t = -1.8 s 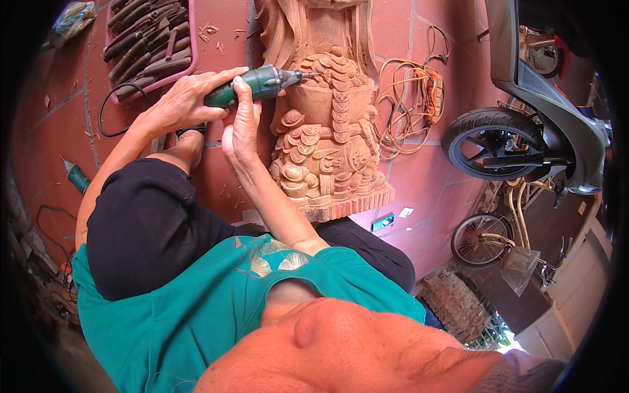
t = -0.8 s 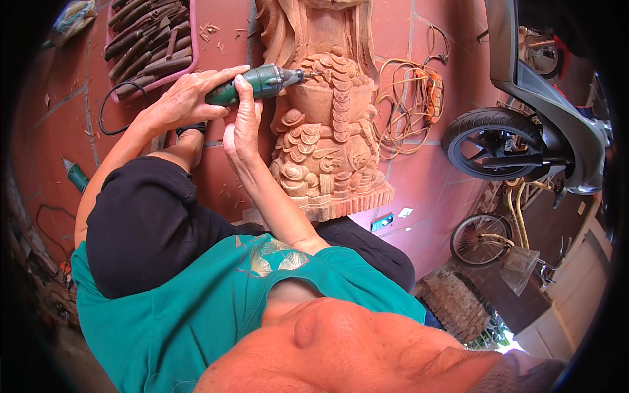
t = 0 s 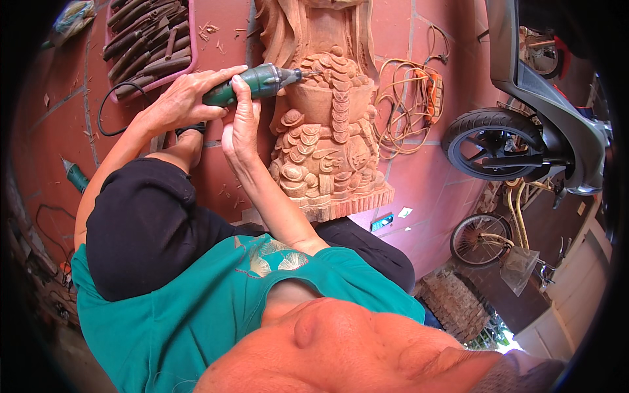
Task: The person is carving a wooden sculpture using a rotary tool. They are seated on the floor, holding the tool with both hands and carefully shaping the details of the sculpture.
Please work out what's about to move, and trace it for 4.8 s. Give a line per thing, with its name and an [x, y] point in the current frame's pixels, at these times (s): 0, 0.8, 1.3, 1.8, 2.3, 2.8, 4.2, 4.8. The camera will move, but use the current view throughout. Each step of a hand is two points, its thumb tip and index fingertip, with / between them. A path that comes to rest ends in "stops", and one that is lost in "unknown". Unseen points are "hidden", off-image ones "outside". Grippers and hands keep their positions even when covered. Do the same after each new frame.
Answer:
left hand: [215, 113]/[242, 66] [214, 106]/[250, 62] [216, 102]/[254, 59] [219, 99]/[256, 55] [221, 98]/[254, 54] [218, 100]/[252, 57] stops

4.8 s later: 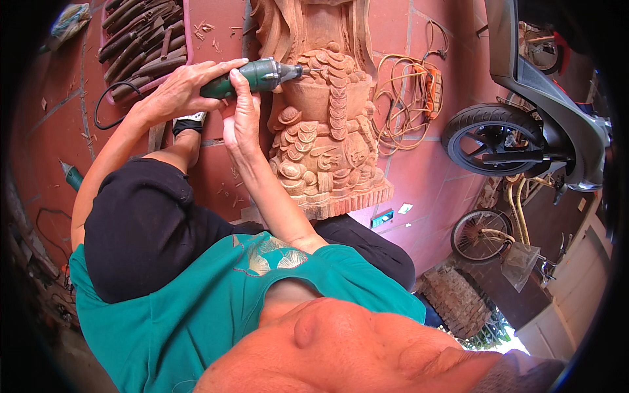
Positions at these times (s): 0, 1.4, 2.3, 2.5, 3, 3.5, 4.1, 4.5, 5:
green corded rotary tool: [252, 77] [250, 74] [238, 74] [235, 74] [233, 76] [243, 75] [249, 78] stops
left hand: [213, 102]/[244, 57] [211, 100]/[243, 56] [203, 108]/[229, 58] [198, 108]/[226, 56] [188, 105]/[228, 52] [197, 101]/[236, 53] [205, 98]/[247, 55] stops
right hand: [237, 74]/[241, 65] [236, 72]/[238, 64] [219, 78]/[221, 67] [218, 78]/[216, 67] [223, 78]/[216, 62] [231, 75]/[226, 61] [238, 74]/[232, 63] stops

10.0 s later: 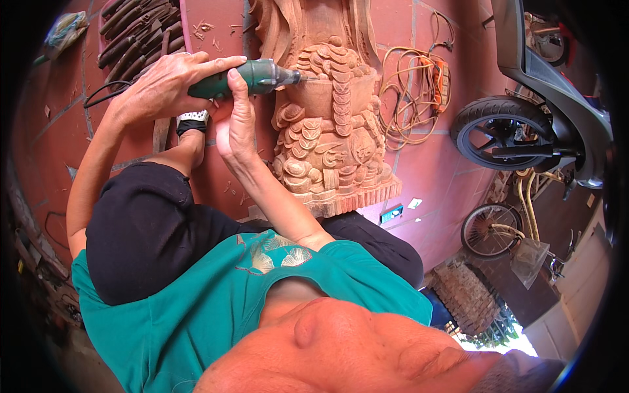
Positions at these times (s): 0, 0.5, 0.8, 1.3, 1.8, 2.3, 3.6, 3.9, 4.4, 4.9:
green corded rotary tool: [247, 78] [250, 76] [250, 74] [251, 72] [249, 73] [248, 73] [236, 85] stops
left hand: [195, 100]/[240, 54] [195, 100]/[244, 53] [195, 100]/[244, 51] [202, 89]/[253, 45] [201, 91]/[251, 48] [202, 93]/[248, 46] [199, 115]/[229, 65] [200, 118]/[228, 69] [200, 121]/[226, 74] [196, 116]/[223, 69]
right hand: [234, 75]/[227, 64] [241, 73]/[230, 60] [242, 71]/[229, 60] [256, 66]/[232, 51] [250, 69]/[228, 52] [246, 68]/[230, 52] [222, 82]/[222, 74] [221, 86]/[219, 79] [224, 88]/[226, 81] [223, 83]/[220, 77]

